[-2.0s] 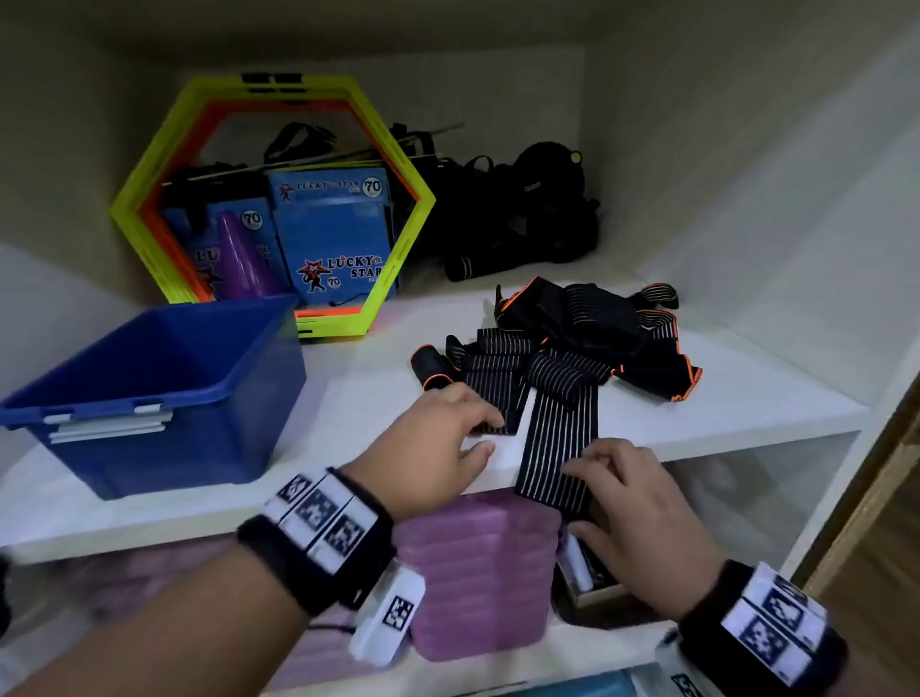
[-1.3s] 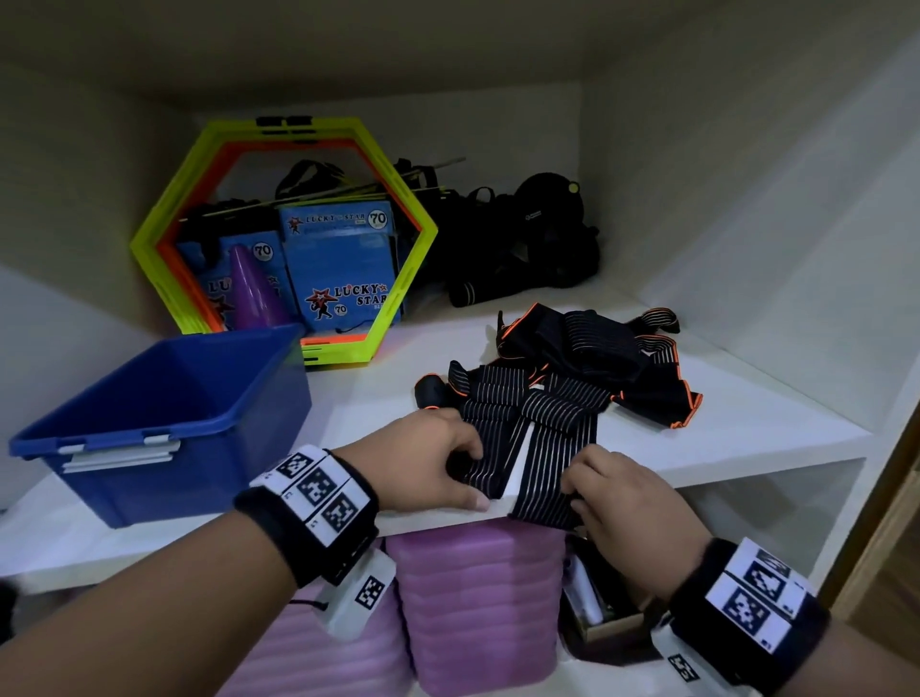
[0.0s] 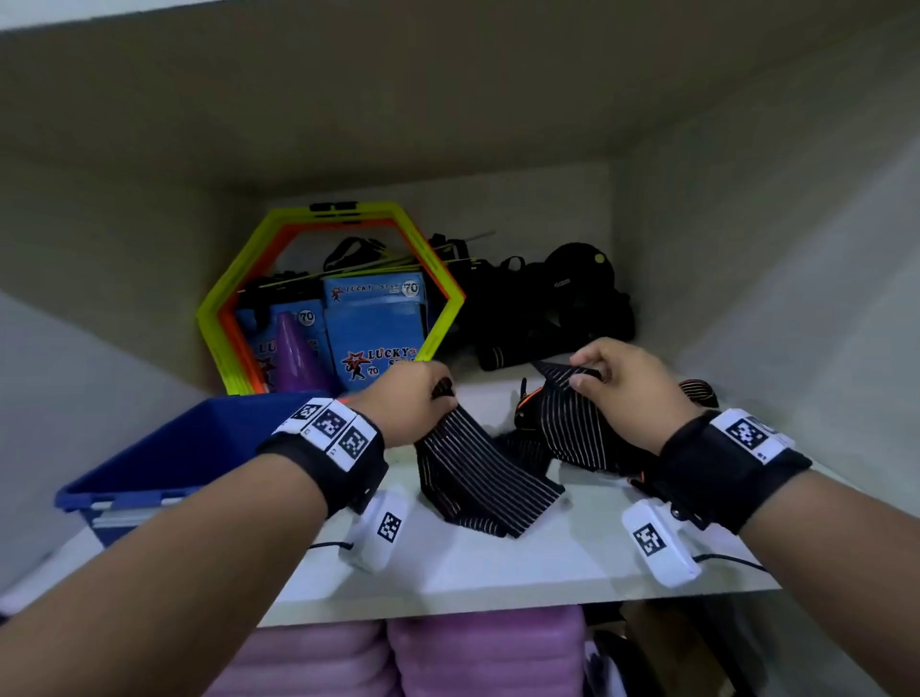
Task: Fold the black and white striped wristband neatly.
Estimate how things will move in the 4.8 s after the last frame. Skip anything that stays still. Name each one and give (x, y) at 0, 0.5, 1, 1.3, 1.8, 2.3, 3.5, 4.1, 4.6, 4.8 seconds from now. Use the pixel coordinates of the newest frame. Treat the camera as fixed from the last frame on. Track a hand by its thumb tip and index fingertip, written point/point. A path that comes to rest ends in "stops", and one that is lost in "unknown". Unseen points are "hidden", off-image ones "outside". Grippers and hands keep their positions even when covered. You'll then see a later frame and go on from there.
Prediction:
black and white striped wristband: (503, 467) (566, 437) (546, 438) (515, 439) (478, 416) (462, 350) (430, 384) (449, 350) (443, 366) (441, 362)
left hand: (455, 398)/(446, 395) (555, 533)/(526, 491) (481, 414)/(485, 411) (481, 355)/(452, 356) (418, 307)/(406, 302) (398, 308)/(421, 302) (390, 312)/(402, 303) (426, 296)/(433, 267) (400, 266)/(405, 228) (400, 255)/(403, 213)
right hand: (573, 377)/(572, 366) (570, 393)/(588, 385) (577, 384)/(583, 360) (565, 298)/(568, 295) (536, 236)/(548, 241) (472, 299)/(458, 285) (427, 326)/(428, 316) (451, 257)/(452, 229) (458, 345)/(467, 326) (443, 331)/(455, 313)

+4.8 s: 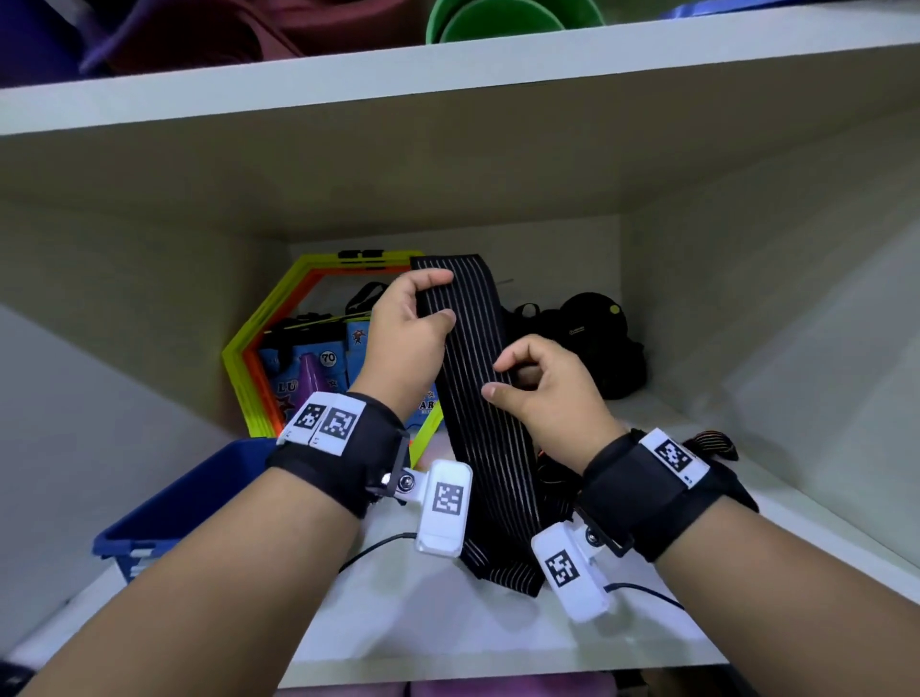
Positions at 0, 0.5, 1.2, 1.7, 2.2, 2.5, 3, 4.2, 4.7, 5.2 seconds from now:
black and white striped wristband: (484, 417) (421, 405) (391, 415) (415, 414) (424, 420) (451, 426) (493, 411) (497, 553) (495, 563) (482, 561)
black and white striped wristband: hidden hidden (504, 559) (568, 541) (566, 540) (617, 523) hidden (635, 520) stops
pile of black straps with orange trim: (640, 489) (640, 489) (642, 485) (641, 468) (614, 453) (627, 454) (662, 493) stops
left hand: (447, 314)/(453, 277) (374, 298)/(374, 257) (346, 317)/(349, 280) (375, 307)/(381, 273) (391, 321)/(399, 289) (420, 324)/(432, 293) (449, 306)/(461, 274) (451, 418)/(449, 429) (480, 515)/(473, 525) (462, 682)/(480, 633)
right hand: (485, 387)/(499, 371) (425, 477)/(433, 433) (499, 583)/(480, 525) (563, 551)/(508, 483) (566, 532)/(507, 500) (616, 524)/(561, 485) (503, 446)/(496, 432) (516, 597)/(536, 587) (532, 610)/(538, 606) (542, 670)/(515, 627)

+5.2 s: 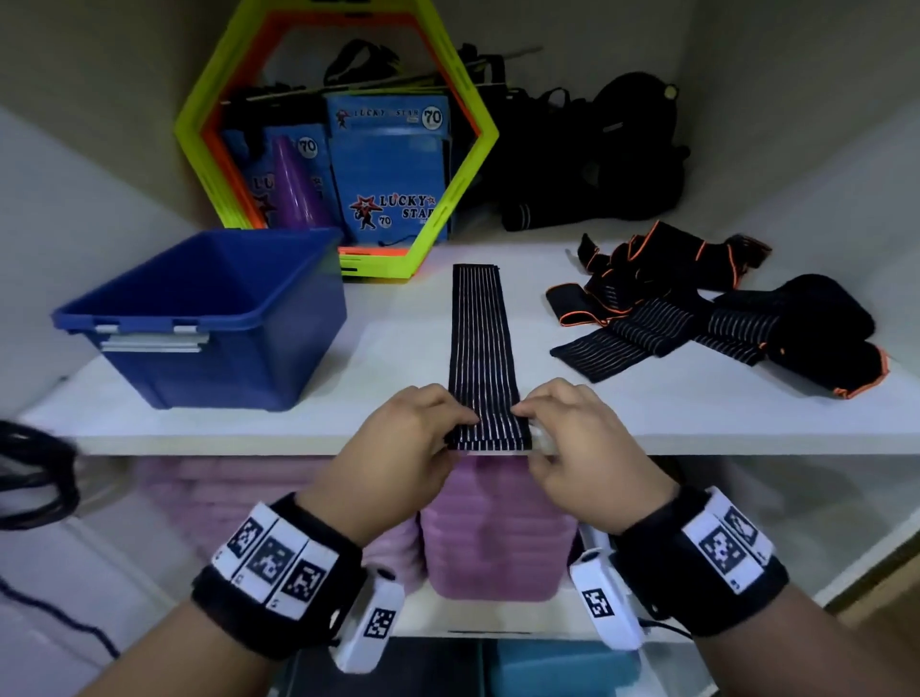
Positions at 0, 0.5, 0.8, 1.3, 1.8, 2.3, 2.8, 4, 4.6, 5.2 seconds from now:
left hand: (457, 458)/(477, 421) (452, 384)/(439, 412) (453, 391)/(442, 414) (450, 404)/(444, 418) (453, 416)/(447, 411) (460, 397)/(452, 406) (483, 420)/(464, 371) (471, 390)/(479, 384) (461, 385)/(448, 372) (461, 381)/(465, 375)
right hand: (536, 453)/(512, 418) (516, 409)/(526, 437) (506, 409)/(532, 443) (490, 409)/(486, 406) (511, 412)/(514, 400) (516, 396)/(505, 393) (506, 433)/(499, 383) (527, 391)/(519, 374) (523, 385)/(536, 362) (525, 378)/(513, 378)

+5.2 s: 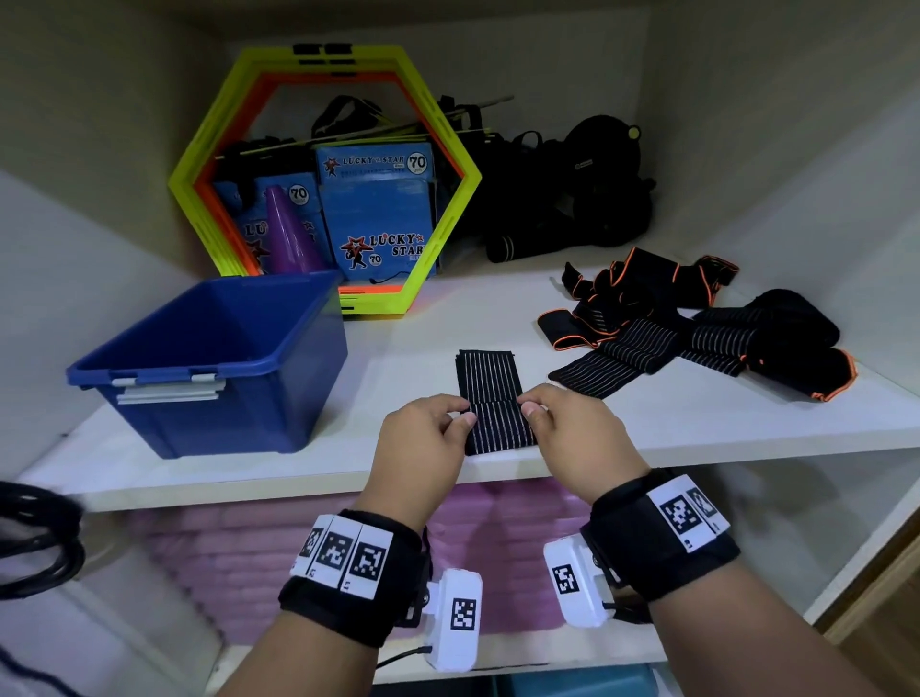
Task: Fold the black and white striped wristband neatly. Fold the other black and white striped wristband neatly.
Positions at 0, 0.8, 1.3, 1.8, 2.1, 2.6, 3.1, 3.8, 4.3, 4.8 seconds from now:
black and white striped wristband: (492, 401) (500, 408) (496, 418) (492, 421) (484, 426) (478, 439) (475, 425) (368, 406) (371, 396) (372, 393)
left hand: (469, 410)/(472, 404) (479, 409)/(462, 401) (475, 412)/(468, 402) (470, 435)/(459, 430) (480, 453)/(459, 434) (477, 463)/(473, 425) (459, 416)/(441, 415) (359, 443)/(346, 414) (394, 418)/(389, 410) (590, 380)/(605, 372)
right hand: (530, 403)/(517, 404) (528, 411)/(542, 391) (506, 419)/(541, 435) (501, 420)/(516, 397) (508, 448)/(508, 380) (506, 446)/(492, 380) (490, 424)/(515, 398) (385, 423)/(396, 390) (423, 406)/(435, 388) (732, 356)/(740, 354)

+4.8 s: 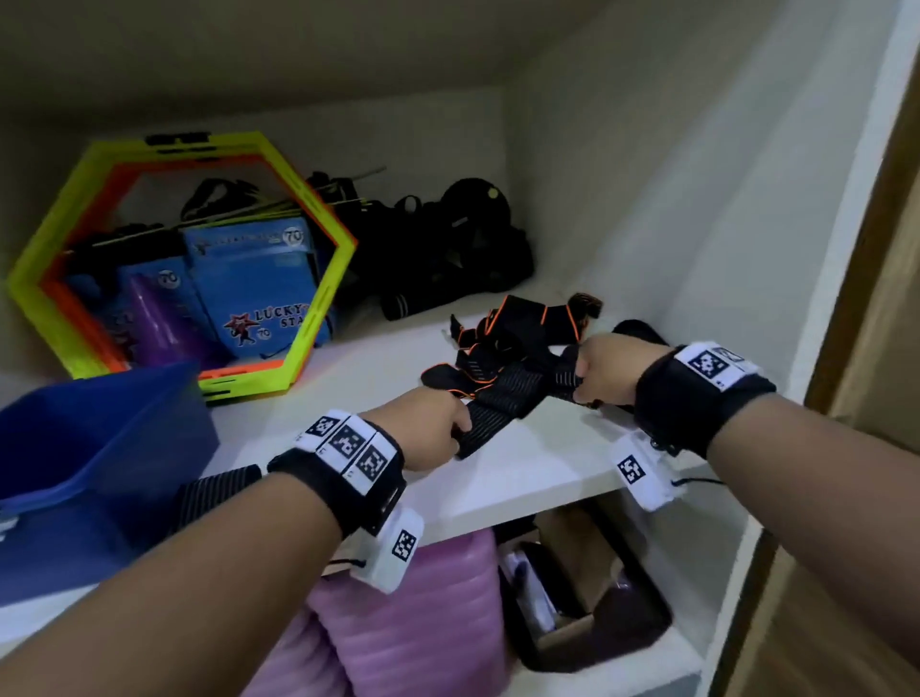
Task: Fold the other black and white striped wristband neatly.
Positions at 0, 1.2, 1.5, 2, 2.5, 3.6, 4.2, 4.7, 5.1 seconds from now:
black and white striped wristband: (510, 394) (486, 390) (480, 395) (471, 311) (424, 336) (410, 368) (422, 325) (414, 341) (391, 323)
left hand: (454, 437)/(472, 425) (469, 338)/(472, 350) (467, 340)/(469, 352) (408, 287)/(420, 269) (341, 286)/(374, 276) (335, 273)/(366, 267) (406, 278)/(409, 242) (362, 241)/(362, 188) (343, 209)/(348, 153)
right hand: (577, 393)/(585, 390) (559, 377)/(587, 360) (575, 355)/(590, 341) (518, 264)/(509, 252) (430, 292)/(401, 259) (383, 324)/(382, 300) (421, 253)/(411, 217) (450, 385)/(472, 377) (407, 356)/(415, 373)

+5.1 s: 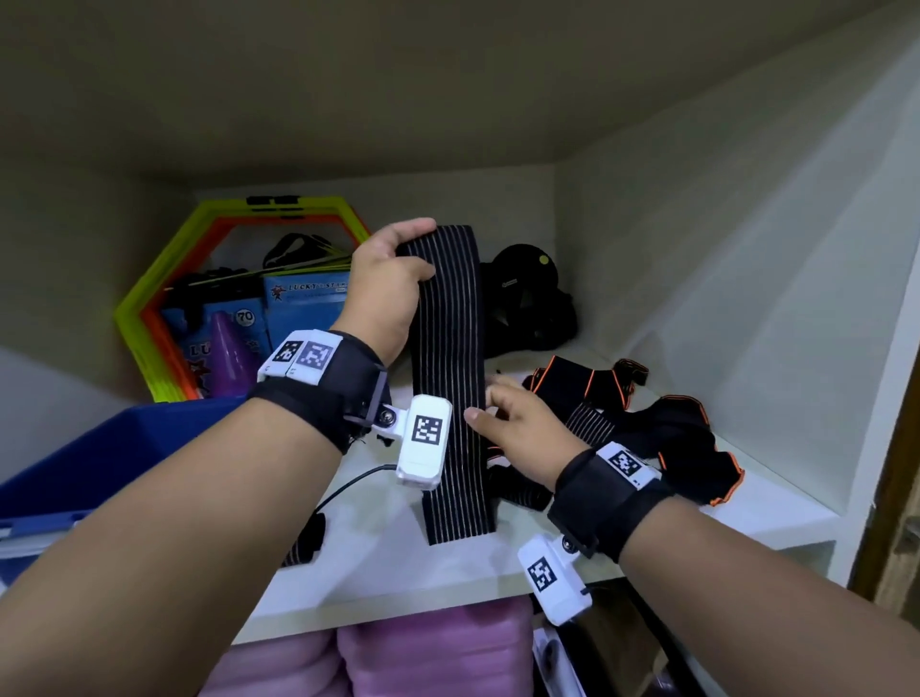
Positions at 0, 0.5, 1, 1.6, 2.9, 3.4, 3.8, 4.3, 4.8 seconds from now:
black and white striped wristband: (453, 377) (438, 438) (439, 484) (430, 499) (415, 505) (414, 506) (411, 499) (419, 506) (421, 504)
left hand: (425, 274)/(435, 228) (381, 308)/(391, 278) (382, 377)/(393, 363) (400, 420)/(401, 421) (423, 621)/(426, 561) (408, 611)/(414, 561) (414, 594)/(411, 560) (402, 556)/(393, 558) (408, 565)/(411, 566)
right hand: (466, 410)/(472, 427) (447, 465)/(459, 426) (452, 539)/(462, 508) (466, 511)/(478, 514) (455, 616)/(441, 546) (446, 608)/(444, 556) (447, 588)/(443, 559) (447, 554)/(457, 530) (446, 557)/(447, 550)

